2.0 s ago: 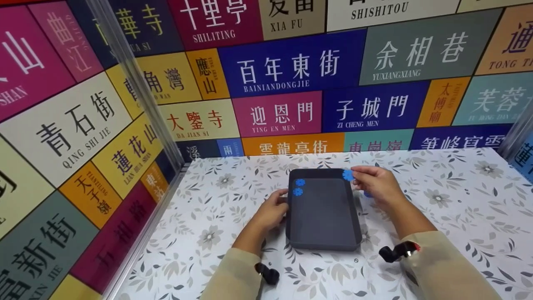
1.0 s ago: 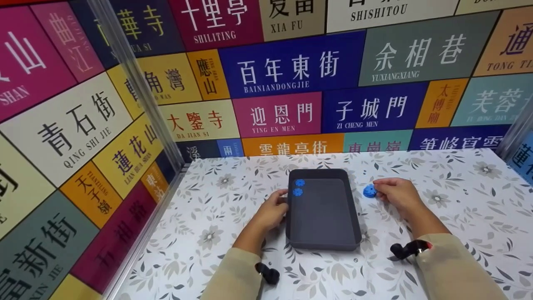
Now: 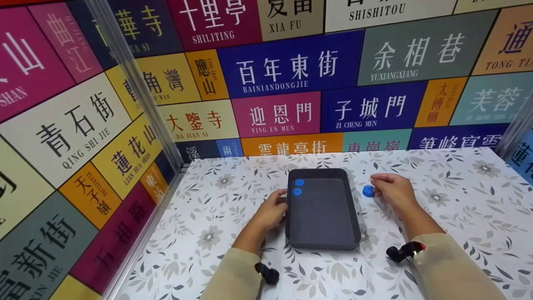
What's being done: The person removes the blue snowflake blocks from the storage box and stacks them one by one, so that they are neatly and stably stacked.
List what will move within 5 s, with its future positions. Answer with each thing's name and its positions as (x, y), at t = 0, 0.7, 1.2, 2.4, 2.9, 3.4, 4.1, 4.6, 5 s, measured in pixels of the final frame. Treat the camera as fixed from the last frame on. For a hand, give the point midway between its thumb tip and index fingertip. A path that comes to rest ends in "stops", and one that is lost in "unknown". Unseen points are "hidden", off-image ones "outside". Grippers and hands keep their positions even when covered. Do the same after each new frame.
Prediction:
blue snowflake block: (297, 192) (297, 192) (297, 192) (297, 192) (296, 192) (297, 193) (297, 189) (305, 164) (346, 168)
right hand: (375, 174) (343, 168) (318, 159) (301, 179) (300, 188) (303, 184) (301, 178) (312, 156) (354, 158)

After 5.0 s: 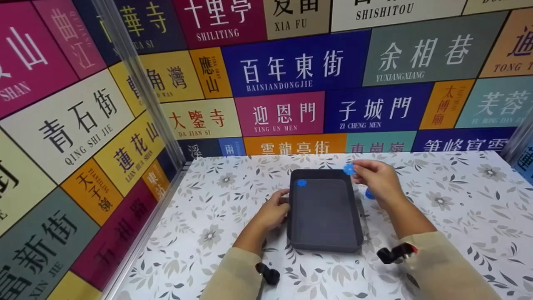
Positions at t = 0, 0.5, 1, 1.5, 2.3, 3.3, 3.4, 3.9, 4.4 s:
blue snowflake block: (349, 169) (373, 182) (371, 190) stops
right hand: (358, 160) (378, 173) (379, 180) (379, 176) (349, 170) (311, 154) (311, 158) (308, 173) (307, 180)

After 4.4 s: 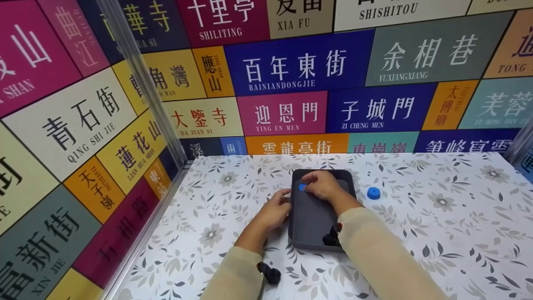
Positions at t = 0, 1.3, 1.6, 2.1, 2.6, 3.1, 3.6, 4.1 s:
blue snowflake block: (302, 187) (302, 174) (314, 158) (357, 171) (377, 184) (375, 190) stops
right hand: (309, 180) (311, 166) (323, 153) (367, 165) (388, 178) (387, 184) stops

